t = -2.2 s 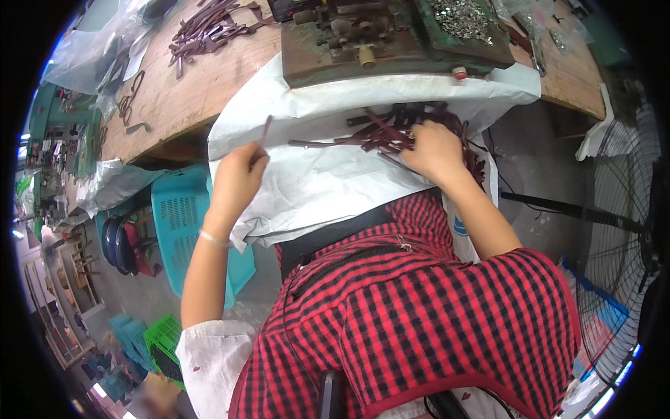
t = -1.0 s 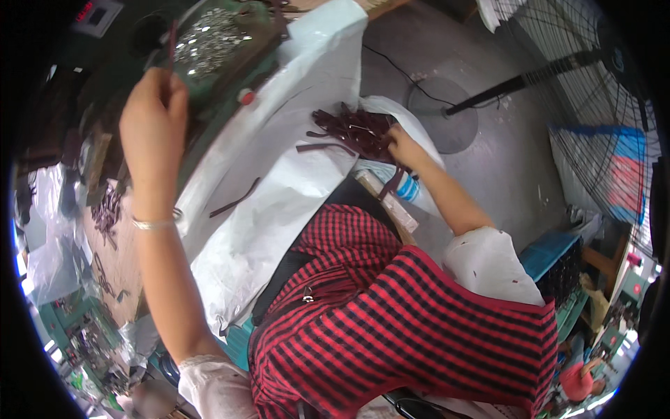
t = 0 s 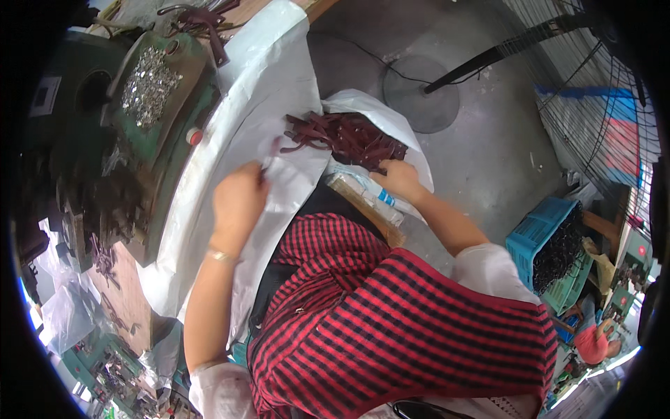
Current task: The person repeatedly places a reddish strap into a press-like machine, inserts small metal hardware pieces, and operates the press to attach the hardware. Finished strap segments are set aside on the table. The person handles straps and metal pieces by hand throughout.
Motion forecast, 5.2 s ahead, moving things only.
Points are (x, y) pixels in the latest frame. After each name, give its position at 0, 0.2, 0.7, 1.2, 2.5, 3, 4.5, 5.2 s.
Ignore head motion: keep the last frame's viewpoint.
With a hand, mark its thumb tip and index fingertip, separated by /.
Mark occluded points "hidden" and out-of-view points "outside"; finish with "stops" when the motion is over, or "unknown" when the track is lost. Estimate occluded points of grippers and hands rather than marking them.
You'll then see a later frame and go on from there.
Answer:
bunch of maroon straps: (348, 138) (348, 138) (350, 111) (357, 117) (324, 153) stops
white woven sack: (387, 152) (380, 149) (390, 135) (382, 143) (276, 200) stops
maroon strap: hidden hidden hidden hidden (178, 194) (181, 293) stops
maroon strap: hidden hidden hidden hidden hidden hidden (124, 265) (81, 277)
left hand: (260, 178)/(256, 175) (341, 166)/(343, 154) (355, 194)/(353, 194) (357, 206)/(354, 209) (99, 240)/(85, 254) (110, 265)/(97, 271) (108, 274)/(116, 270) (84, 268)/(75, 275)
right hand: (370, 173)/(379, 158) (401, 133)/(385, 138) (396, 75)/(390, 73) (390, 73)/(383, 74) (150, 81)/(150, 73) (163, 72)/(162, 65) (77, 201)/(65, 168) (94, 157)/(84, 131)

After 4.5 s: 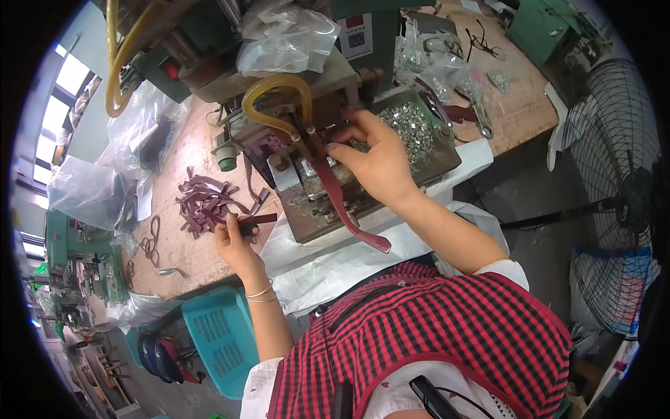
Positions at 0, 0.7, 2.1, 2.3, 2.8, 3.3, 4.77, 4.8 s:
maroon strap: (251, 221) (324, 206) (341, 210) (341, 210) (341, 210) hidden hidden hidden
maroon strap: hidden hidden hidden (226, 220) (206, 204) (344, 212) stops
left hand: (227, 214)/(237, 218) (332, 203)/(321, 200) (193, 224)/(191, 216) (226, 223)/(220, 212) (207, 205)/(214, 197) (347, 201)/(345, 198) (230, 201)/(233, 194) (232, 196)/(237, 193)
right hand: (331, 149)/(334, 117) (372, 142)/(374, 117) (440, 146)/(439, 138) (428, 155)/(424, 144) (323, 151)/(327, 120) (392, 143)/(393, 128) (413, 155)/(409, 144) (393, 150)/(390, 136)

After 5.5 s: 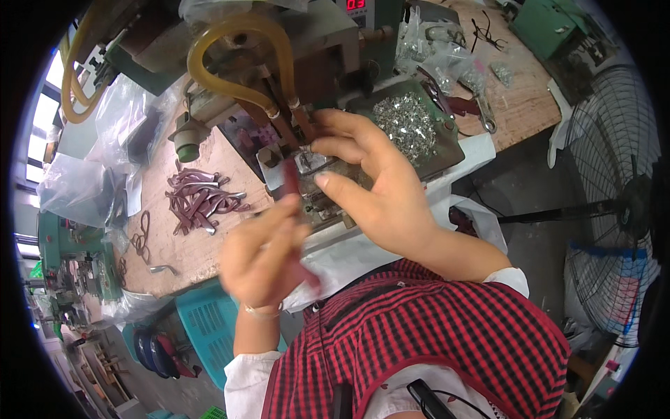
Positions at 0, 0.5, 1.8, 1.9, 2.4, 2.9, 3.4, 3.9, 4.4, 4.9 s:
maroon strap: (294, 225) (347, 207) (335, 208) (335, 208) hidden hidden hidden hidden hidden hidden
maroon strap: hidden hidden (221, 185) (225, 190) (301, 229) (343, 211) (339, 211) (339, 211) (339, 211) hidden
maroon strap: hidden hidden hidden hidden hidden hidden hidden (161, 217) (214, 201) (333, 220)
left hand: (305, 221)/(292, 219) (350, 207)/(344, 208) (220, 181)/(222, 186) (225, 182)/(230, 190) (310, 226)/(302, 219) (349, 205)/(346, 202) (200, 210)/(200, 207) (175, 218)/(173, 219) (216, 197)/(217, 202) (337, 219)/(325, 221)
right hand: (322, 172)/(322, 120) (408, 133)/(408, 125) (350, 144)/(348, 125) (326, 143)/(329, 116) (334, 168)/(328, 120) (402, 129)/(404, 124) (401, 108)/(401, 100) (447, 150)/(446, 138) (327, 143)/(330, 110) (341, 150)/(333, 116)

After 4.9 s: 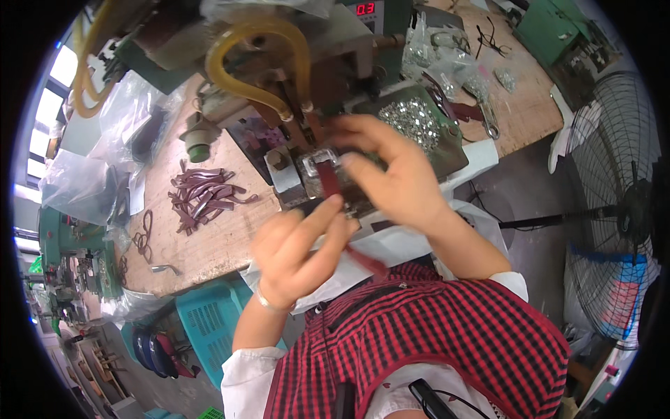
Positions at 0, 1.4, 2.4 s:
maroon strap: (339, 222) (363, 208) hidden
left hand: (346, 221)/(335, 222) (245, 174)/(227, 162) (239, 238)/(251, 227)
right hand: (351, 153)/(345, 119) (412, 123)/(411, 116) (336, 177)/(336, 120)

